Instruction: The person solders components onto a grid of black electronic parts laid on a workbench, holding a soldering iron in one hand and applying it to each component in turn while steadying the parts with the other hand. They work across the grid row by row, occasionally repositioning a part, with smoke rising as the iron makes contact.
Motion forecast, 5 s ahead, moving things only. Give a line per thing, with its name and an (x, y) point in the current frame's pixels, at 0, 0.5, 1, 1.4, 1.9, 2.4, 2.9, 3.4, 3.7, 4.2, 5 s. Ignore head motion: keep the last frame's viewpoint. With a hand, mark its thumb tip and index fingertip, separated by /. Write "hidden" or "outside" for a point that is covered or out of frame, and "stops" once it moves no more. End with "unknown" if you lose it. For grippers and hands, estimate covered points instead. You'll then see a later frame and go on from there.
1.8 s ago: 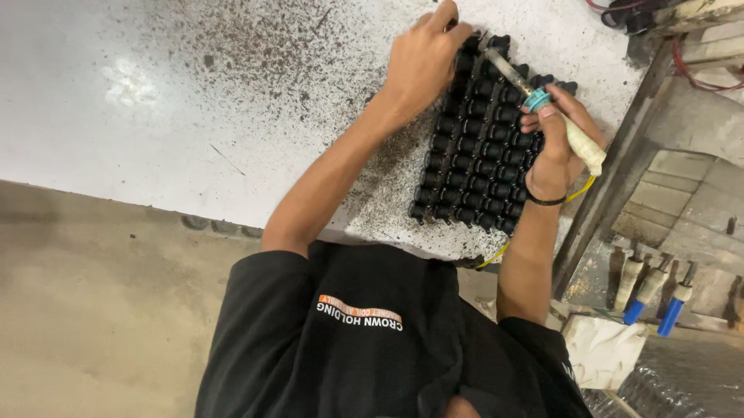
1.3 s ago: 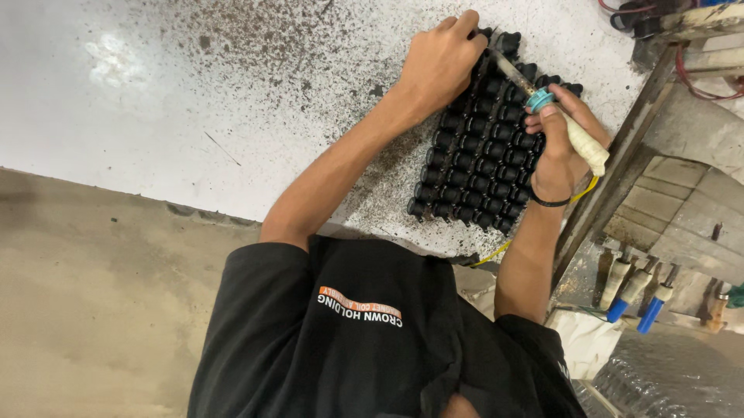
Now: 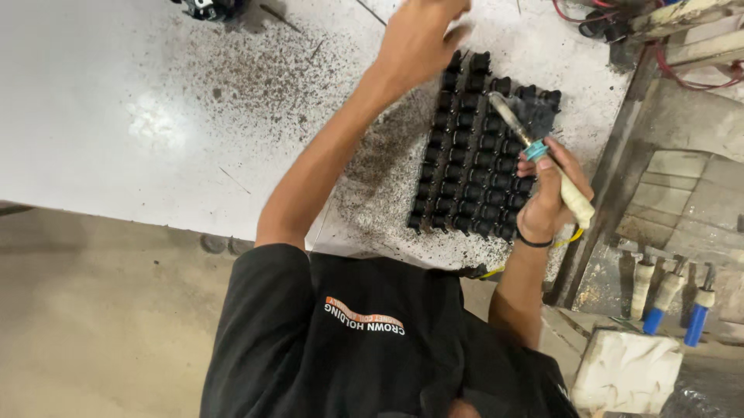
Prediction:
soldering iron with teal collar and yellow cord: (544, 161) (551, 142) (550, 148) (518, 250) (476, 286) (472, 283) (470, 282) (474, 282) (473, 283) (469, 285) (479, 272)
thin piece of solder wire: hidden hidden (436, 56) (411, 178) (412, 225) (411, 226) (412, 225) (411, 225) (410, 225) (409, 226) (415, 208)
right hand: (547, 159)/(552, 137) (553, 141)/(556, 121) (555, 149)/(554, 124) (536, 249)/(512, 235) (474, 282)/(469, 264) (466, 277)/(462, 262) (466, 276)/(461, 262) (468, 278)/(464, 263) (468, 277)/(465, 264) (466, 281)/(465, 263) (476, 266)/(472, 250)

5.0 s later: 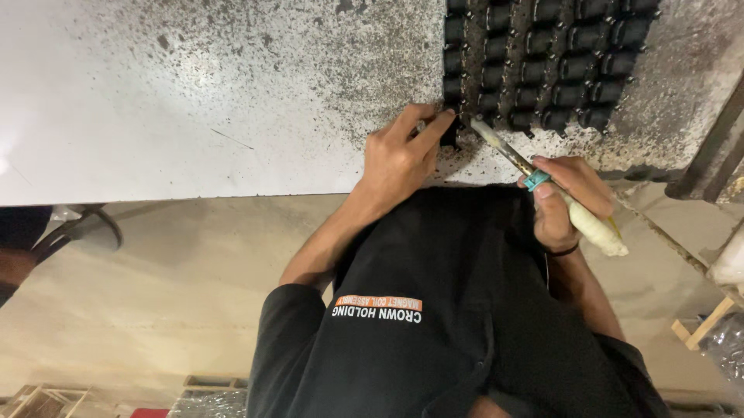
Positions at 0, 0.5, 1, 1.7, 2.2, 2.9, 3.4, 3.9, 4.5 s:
soldering iron with teal collar and yellow cord: (549, 189) (542, 184) (542, 184) (534, 187) (581, 178) (547, 157) (557, 144) (558, 150) (548, 155)
thin piece of solder wire: (442, 116) (446, 115) (445, 114) (443, 111) (444, 118) (447, 87) (455, 81) stops
left hand: (437, 130)/(452, 109) (445, 134)/(455, 109) (443, 128)/(452, 110) (443, 127)/(451, 112) (437, 136)/(447, 116) (439, 104)/(452, 81) (444, 107)/(454, 83) (446, 102)/(454, 80) (445, 99)/(453, 79)
right hand: (543, 183)/(539, 158) (534, 179)/(531, 155) (532, 182)/(535, 155) (531, 180)/(534, 156) (569, 174)/(567, 148) (537, 153)/(540, 126) (554, 142)/(545, 119) (552, 146)/(548, 119) (544, 151)/(547, 123)

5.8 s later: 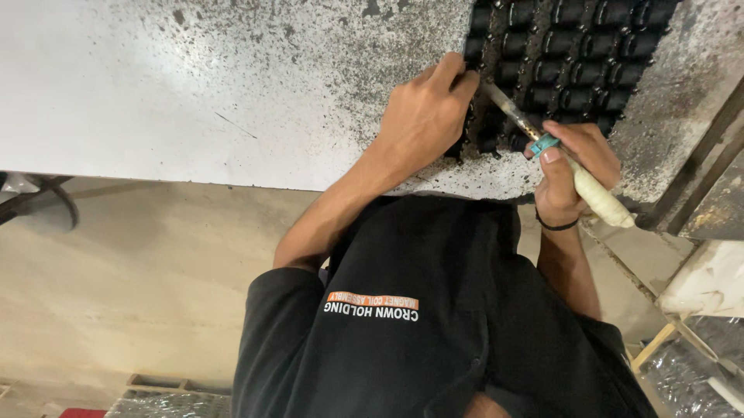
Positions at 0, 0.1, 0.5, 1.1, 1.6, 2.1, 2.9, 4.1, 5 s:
soldering iron with teal collar and yellow cord: (557, 156) (559, 153) (555, 153) (562, 152) (553, 156) (609, 140) (557, 136) (566, 128) (567, 135)
thin piece of solder wire: (471, 77) (470, 75) (468, 74) (466, 74) (467, 70) (465, 77) (481, 41) (478, 39) (506, 46)
left hand: (460, 95)/(470, 75) (461, 95)/(471, 76) (457, 91)/(469, 72) (462, 89)/(468, 74) (458, 90)/(469, 72) (452, 90)/(463, 77) (465, 61)/(473, 50) (462, 59)/(478, 42) (445, 77)/(475, 47)
right hand: (552, 151)/(549, 126) (554, 150)/(551, 125) (552, 149)/(549, 124) (555, 149)/(552, 123) (549, 150)/(551, 123) (600, 137)/(597, 110) (553, 129)/(552, 99) (563, 124)/(562, 97) (573, 125)/(575, 95)

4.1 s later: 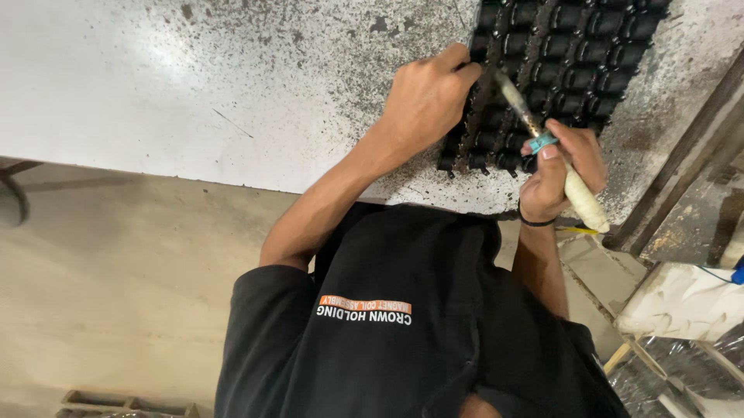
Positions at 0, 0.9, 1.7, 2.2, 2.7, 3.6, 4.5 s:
soldering iron with teal collar and yellow cord: (550, 152) (551, 158) (548, 135) (557, 128) (562, 126) (554, 131) (566, 131)
thin piece of solder wire: (475, 66) (510, 74) (491, 39) (482, 40) (485, 40) (484, 36) (520, 27)
left hand: (459, 83)/(475, 69) (453, 96)/(484, 72) (471, 61)/(478, 49) (469, 56)/(479, 49) (471, 59)/(476, 50) (471, 53)/(481, 43) (470, 61)/(493, 44)
right hand: (547, 148)/(547, 124) (556, 150)/(558, 124) (544, 131)/(549, 106) (561, 122)/(558, 99) (565, 120)/(560, 97) (557, 126)/(559, 101) (569, 123)/(569, 99)

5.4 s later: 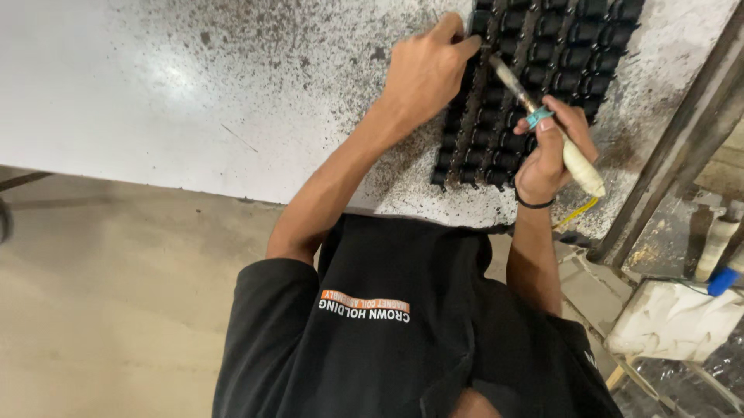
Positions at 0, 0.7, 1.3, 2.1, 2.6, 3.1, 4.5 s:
soldering iron with teal collar and yellow cord: (549, 129) (551, 117) (546, 121) (560, 120) (658, 295) (679, 241) (679, 241)
soldering iron with cream handle and green cord: (718, 238) (718, 238) (718, 238) (718, 238) (718, 238) (718, 238) (607, 102)
thin piece of solder wire: (475, 42) (481, 39) (477, 37) (477, 34) (552, 0) (540, 260) (571, 126)
left hand: (460, 52)/(475, 40) (466, 55)/(469, 52) (468, 49)/(470, 50) (471, 49)/(470, 44) (517, 62)/(560, 72) (536, 258)/(540, 259) (531, 109)/(573, 113)
right hand: (548, 119)/(550, 99) (555, 108)/(549, 89) (550, 114)/(549, 93) (565, 116)/(564, 96) (674, 297)/(681, 283) (666, 277)/(652, 251) (627, 118)/(623, 88)

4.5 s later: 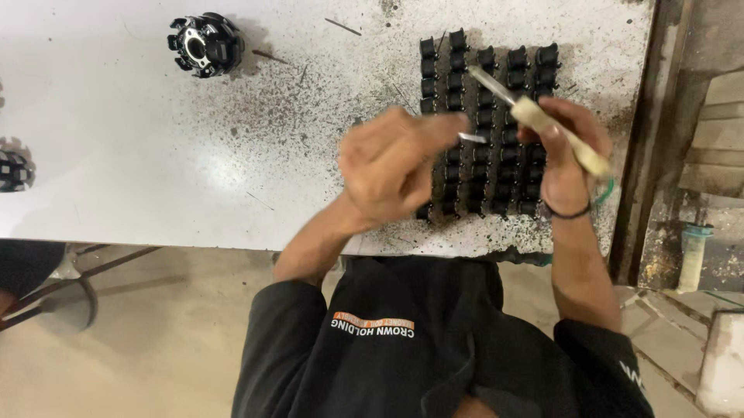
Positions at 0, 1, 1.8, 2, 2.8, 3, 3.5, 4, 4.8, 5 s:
soldering iron with cream handle and green cord: (538, 121) (501, 70) (504, 68) (501, 71) (500, 94) (502, 94) (502, 93) (501, 93) (502, 114) (503, 115)
thin piece of solder wire: (467, 136) (428, 36) (427, 36) (430, 37) (430, 62) (431, 61) (428, 62) (430, 56) (426, 82) (430, 84)
left hand: (434, 130)/(463, 125) (424, 33)/(429, 34) (423, 36)/(429, 31) (427, 34)/(427, 33) (422, 64)/(430, 59) (419, 68)/(429, 61) (423, 66)/(427, 60) (426, 60)/(429, 56) (421, 84)/(423, 79) (424, 84)/(426, 79)
right hand: (550, 129)/(543, 107) (502, 68)/(497, 51) (503, 67)/(496, 46) (506, 68)/(497, 50) (502, 98)/(495, 81) (504, 96)/(497, 80) (508, 93)/(499, 78) (504, 93)/(496, 76) (506, 119)/(500, 103) (507, 119)/(500, 102)

